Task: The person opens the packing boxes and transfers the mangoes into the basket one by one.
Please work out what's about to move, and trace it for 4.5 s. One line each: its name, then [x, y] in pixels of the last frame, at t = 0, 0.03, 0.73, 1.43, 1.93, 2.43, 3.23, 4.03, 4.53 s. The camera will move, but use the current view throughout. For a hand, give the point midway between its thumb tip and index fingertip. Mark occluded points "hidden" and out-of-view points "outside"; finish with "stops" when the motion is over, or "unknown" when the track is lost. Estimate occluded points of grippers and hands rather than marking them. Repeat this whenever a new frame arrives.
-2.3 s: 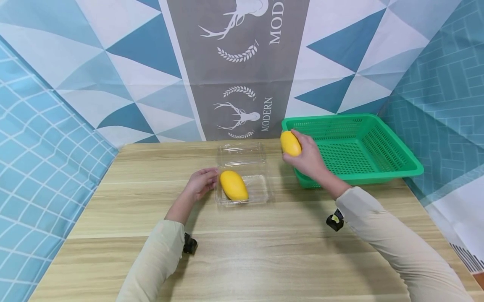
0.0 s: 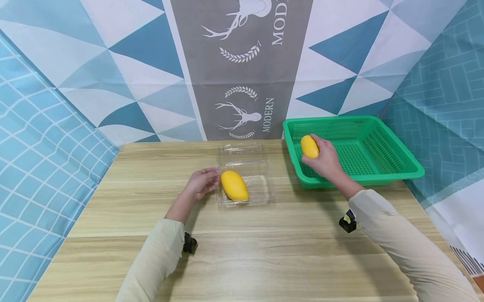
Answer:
yellow mango: [310, 148] [311, 148] [314, 148] [314, 148] [315, 147] [315, 148] [313, 151] [310, 159] [313, 162]
right hand: [306, 145] [306, 145] [309, 145] [309, 145] [310, 144] [311, 145] [308, 149] [306, 157] [306, 158]

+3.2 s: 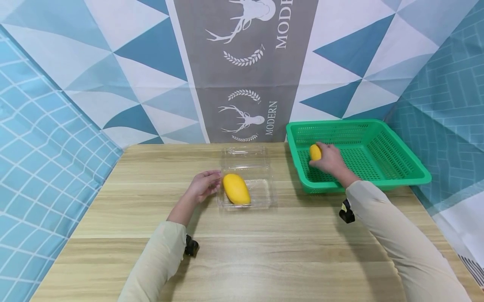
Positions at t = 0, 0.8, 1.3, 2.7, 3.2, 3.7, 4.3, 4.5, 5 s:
yellow mango: [317, 154] [314, 162] [316, 166] [318, 170] stops
right hand: [312, 152] [309, 161] [310, 162] [313, 152] [316, 149] [317, 148] [309, 146] [307, 146] [304, 147]

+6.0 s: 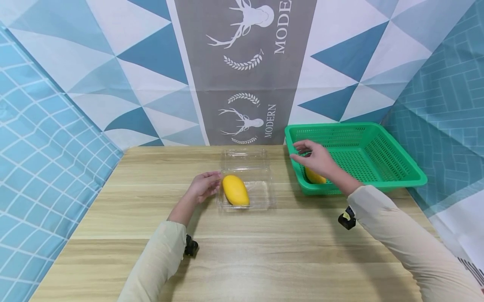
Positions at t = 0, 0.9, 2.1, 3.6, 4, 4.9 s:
right hand: [289, 150] [277, 155] [263, 163] [250, 172] [247, 175] [239, 179]

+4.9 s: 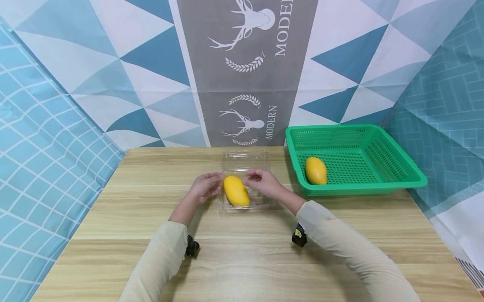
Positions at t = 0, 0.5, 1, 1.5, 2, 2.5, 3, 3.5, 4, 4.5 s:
right hand: [240, 180] [237, 181] [234, 183] [232, 183] [230, 184] [230, 184] [227, 187] [224, 188] [227, 187] [229, 185]

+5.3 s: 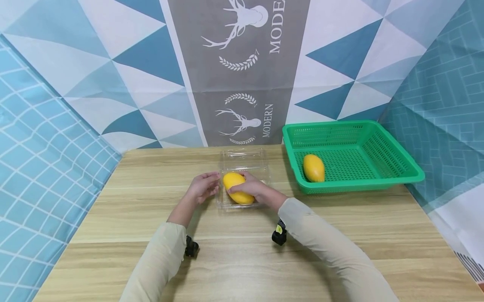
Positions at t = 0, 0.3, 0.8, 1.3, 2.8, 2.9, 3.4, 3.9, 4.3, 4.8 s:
yellow mango: [238, 188] [239, 187] [242, 185] [244, 181] [261, 165] [261, 164] [266, 162] [273, 159] [277, 157] [280, 155]
right hand: [228, 183] [227, 183] [230, 179] [233, 176] [250, 159] [251, 158] [256, 155] [263, 152] [269, 150] [273, 148]

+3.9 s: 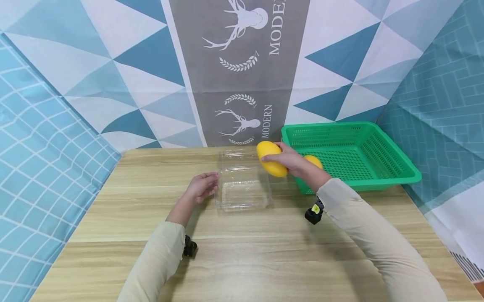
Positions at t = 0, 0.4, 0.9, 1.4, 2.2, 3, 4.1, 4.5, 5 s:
yellow mango: [272, 159] [276, 158] [279, 156] [283, 153] [292, 152] [300, 153] [313, 157] [317, 158] [321, 159]
right hand: [263, 152] [268, 150] [272, 148] [275, 145] [285, 144] [293, 144] [307, 148] [311, 149] [314, 150]

